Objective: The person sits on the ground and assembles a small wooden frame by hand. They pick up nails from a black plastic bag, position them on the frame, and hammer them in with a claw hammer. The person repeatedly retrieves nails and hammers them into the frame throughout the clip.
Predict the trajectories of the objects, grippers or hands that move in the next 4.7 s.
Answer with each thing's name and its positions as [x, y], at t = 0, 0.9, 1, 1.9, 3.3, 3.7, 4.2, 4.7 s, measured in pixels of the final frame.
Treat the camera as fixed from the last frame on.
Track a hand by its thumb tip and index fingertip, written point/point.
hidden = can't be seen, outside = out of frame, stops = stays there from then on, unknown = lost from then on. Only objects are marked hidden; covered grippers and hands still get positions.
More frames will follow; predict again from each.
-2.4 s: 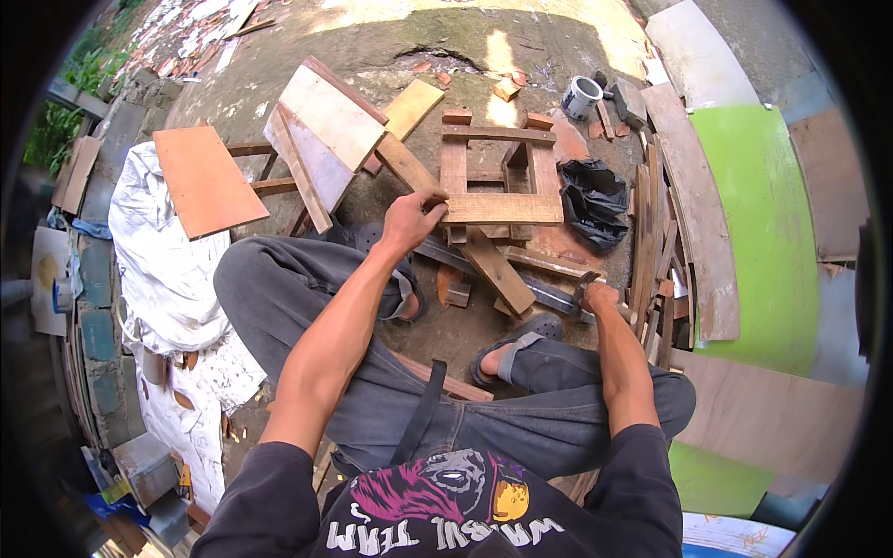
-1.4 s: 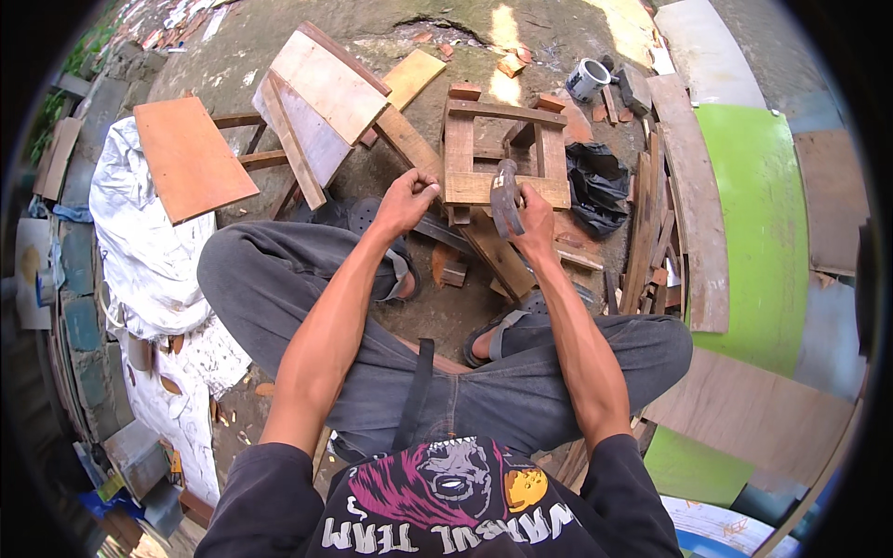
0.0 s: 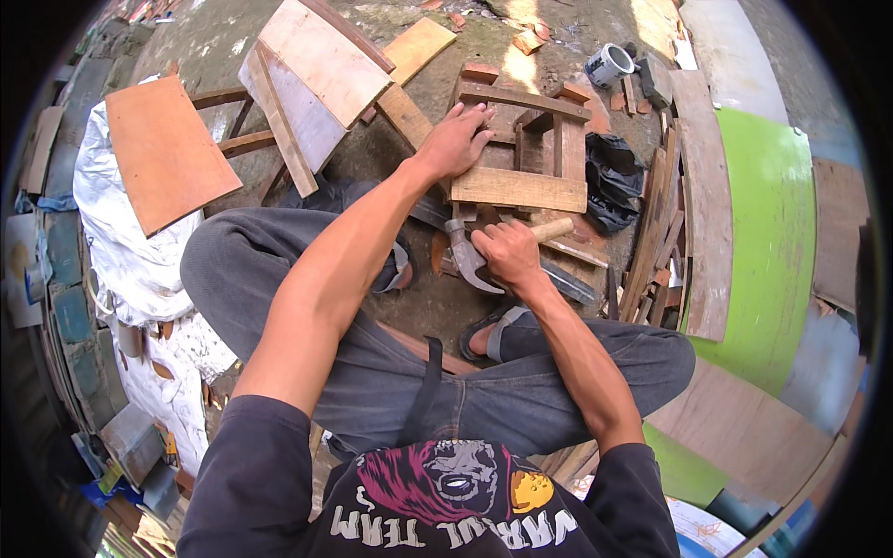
claw hammer: [491, 248] [482, 247] [476, 244] [522, 201] stops
left hand: [488, 134]/[491, 112] [486, 133]/[489, 109] [485, 131]/[487, 112] [467, 168]/[457, 161] [459, 177]/[450, 171] stops
right hand: [483, 240]/[486, 241] [467, 241]/[469, 239] [464, 240]/[469, 238] [513, 196]/[519, 190] [503, 192]/[517, 187] [503, 191]/[517, 187] [511, 196]/[518, 186] [502, 193]/[516, 190]

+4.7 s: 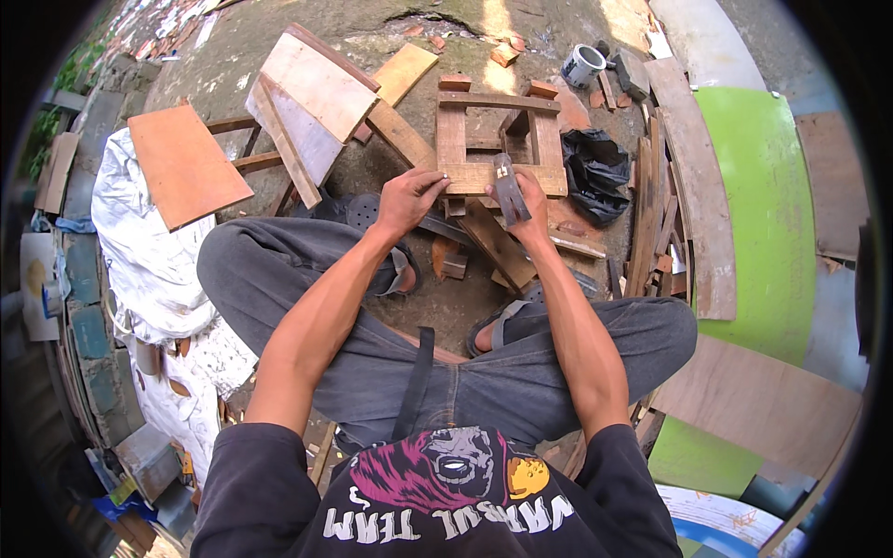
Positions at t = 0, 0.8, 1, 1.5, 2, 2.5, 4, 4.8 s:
claw hammer: [509, 193] [518, 264] [519, 251] [482, 243] [472, 240] [472, 244] [482, 180] [475, 188]
right hand: [488, 189]/[501, 186] [499, 238]/[503, 250] [504, 222]/[506, 230] [474, 214]/[474, 217] [468, 209]/[471, 214] [471, 213]/[473, 220] [466, 195]/[471, 177] [467, 198]/[469, 178]

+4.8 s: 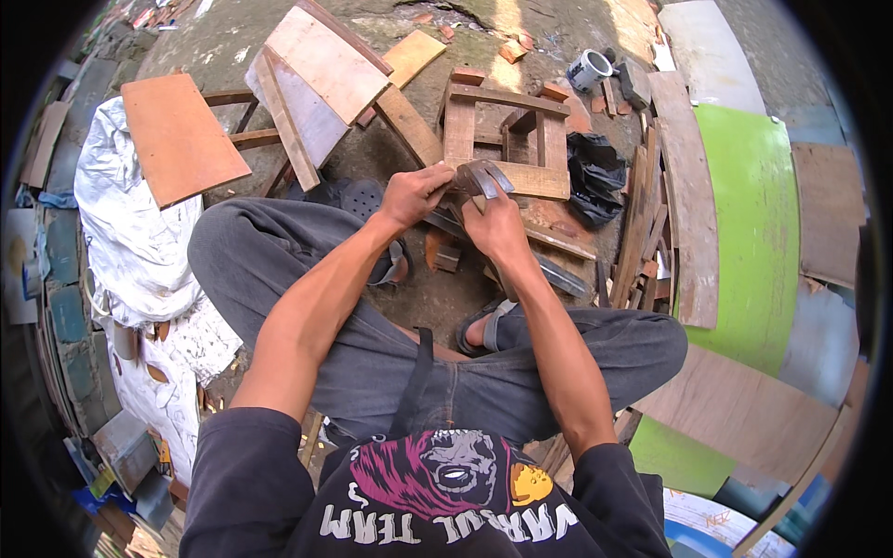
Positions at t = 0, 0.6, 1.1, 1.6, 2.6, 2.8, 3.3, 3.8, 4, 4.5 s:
claw hammer: [483, 183] [494, 176] [491, 182] [515, 202] [489, 210] [494, 207] [498, 207] [490, 209] [523, 183] [496, 188]
left hand: [448, 183]/[451, 173] [448, 184]/[451, 173] [448, 183]/[451, 173] [456, 132]/[440, 124] [474, 122]/[452, 128] stops
right hand: [474, 192]/[477, 173] [474, 192]/[480, 170] [470, 196]/[477, 178] [495, 205]/[510, 194] [475, 203]/[478, 202] [474, 204]/[475, 203] [476, 203]/[479, 200] [474, 206]/[476, 204] [499, 185]/[501, 181] [479, 197]/[481, 181]

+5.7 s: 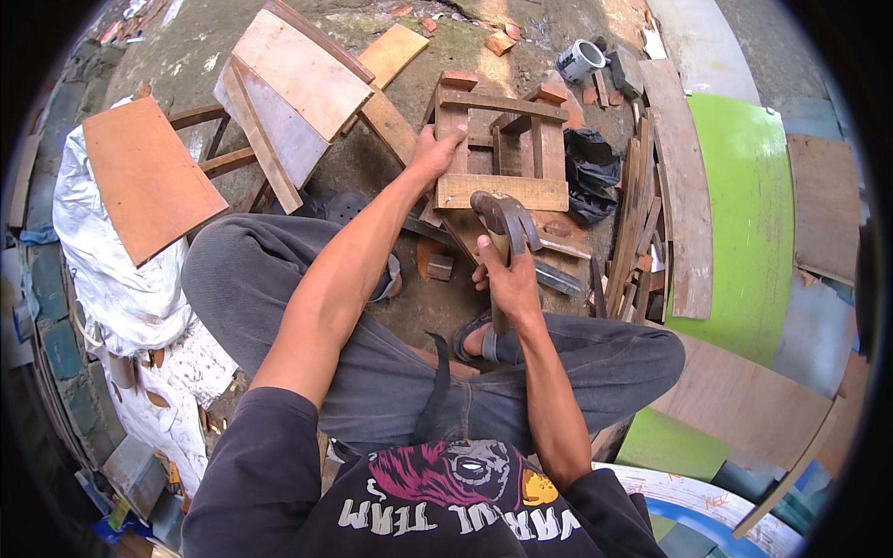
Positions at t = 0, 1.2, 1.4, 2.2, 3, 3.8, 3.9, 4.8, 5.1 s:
claw hammer: [505, 234] [498, 221] [490, 217] [481, 225] [481, 230] [478, 230] [479, 203] [498, 207] [476, 221]
right hand: [481, 238]/[485, 236] [481, 233]/[485, 220] [473, 229]/[477, 219] [469, 235]/[470, 222] [466, 239]/[469, 228] [467, 240]/[470, 227] [468, 216]/[472, 213] [469, 213]/[470, 208] [468, 243]/[470, 229]

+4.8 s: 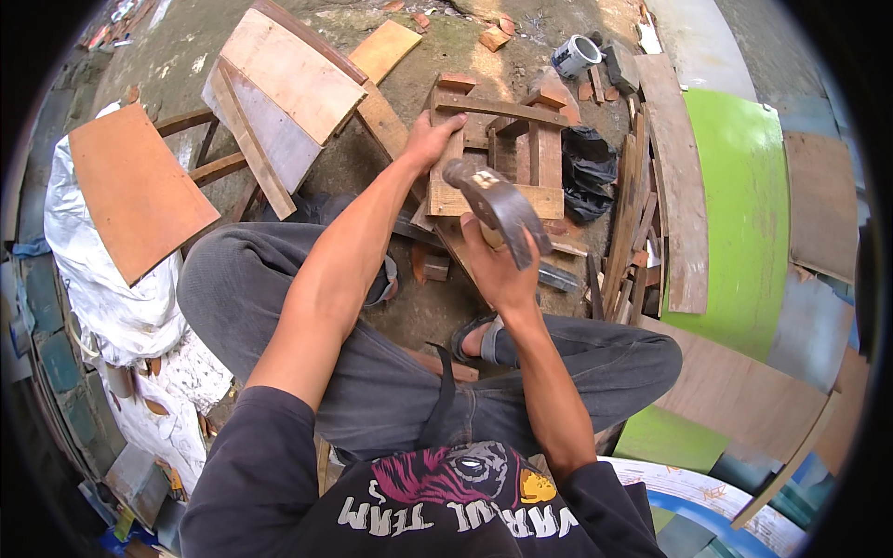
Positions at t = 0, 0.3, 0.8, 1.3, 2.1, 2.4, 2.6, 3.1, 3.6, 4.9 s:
claw hammer: [497, 212] [471, 224] [481, 202] [473, 258] [471, 236] [542, 218] [466, 229] [484, 241] [468, 230] [525, 278]
left hand: [462, 114]/[451, 115] [463, 117]/[450, 116] [461, 116]/[449, 115] [461, 112]/[447, 111] [463, 116]/[452, 114] [456, 116]/[444, 114] [460, 115]/[448, 115] [460, 115]/[450, 114] [456, 115]/[446, 116] [412, 201]/[412, 169]
right hand: [468, 218]/[468, 213] [465, 247]/[467, 232] [466, 214]/[466, 208] [461, 258]/[463, 244] [464, 246]/[465, 236] [467, 210]/[468, 201] [459, 250]/[461, 234] [463, 238]/[464, 222] [457, 243]/[460, 233] [518, 288]/[520, 282]

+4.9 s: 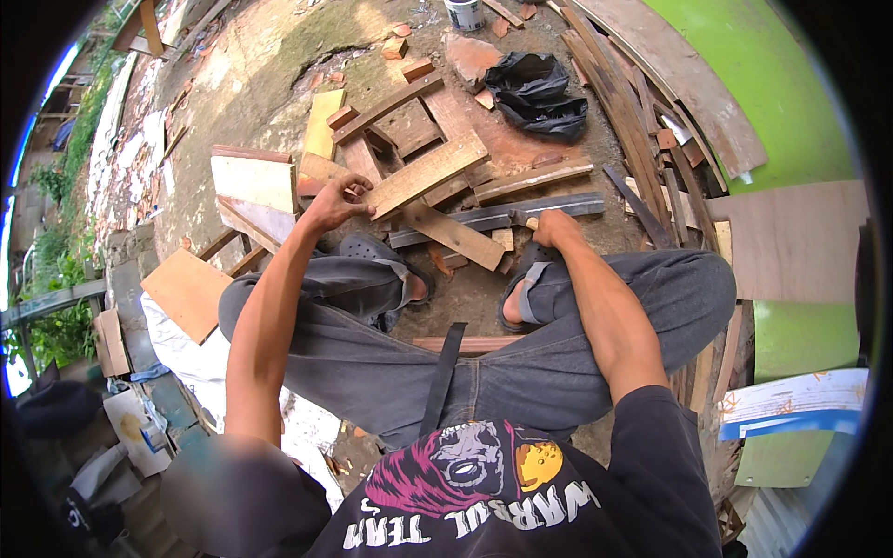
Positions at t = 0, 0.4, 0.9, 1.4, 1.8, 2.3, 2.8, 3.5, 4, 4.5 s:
claw hammer: [530, 223] [521, 244] stops
small wooden frame: [406, 142] [401, 146] [407, 157] [404, 171] [407, 174] [405, 174] [404, 173] [405, 171] [406, 160] [397, 155]
left hand: [375, 213]/[367, 190] [393, 181]/[379, 176] [429, 167]/[410, 171] [426, 175]/[410, 174] [427, 177]/[412, 176] [424, 178]/[411, 173] [425, 177]/[410, 173] [426, 175]/[411, 174] [434, 152]/[424, 142] [520, 110]/[521, 106]
right hand: [541, 237]/[545, 230] [519, 245]/[528, 238] [530, 101]/[528, 92] [537, 101]/[542, 101] [549, 96]/[557, 98] [548, 107]/[550, 102] [545, 102]/[549, 99] [539, 105]/[543, 107] [536, 112]/[541, 113] [539, 107]/[539, 104]

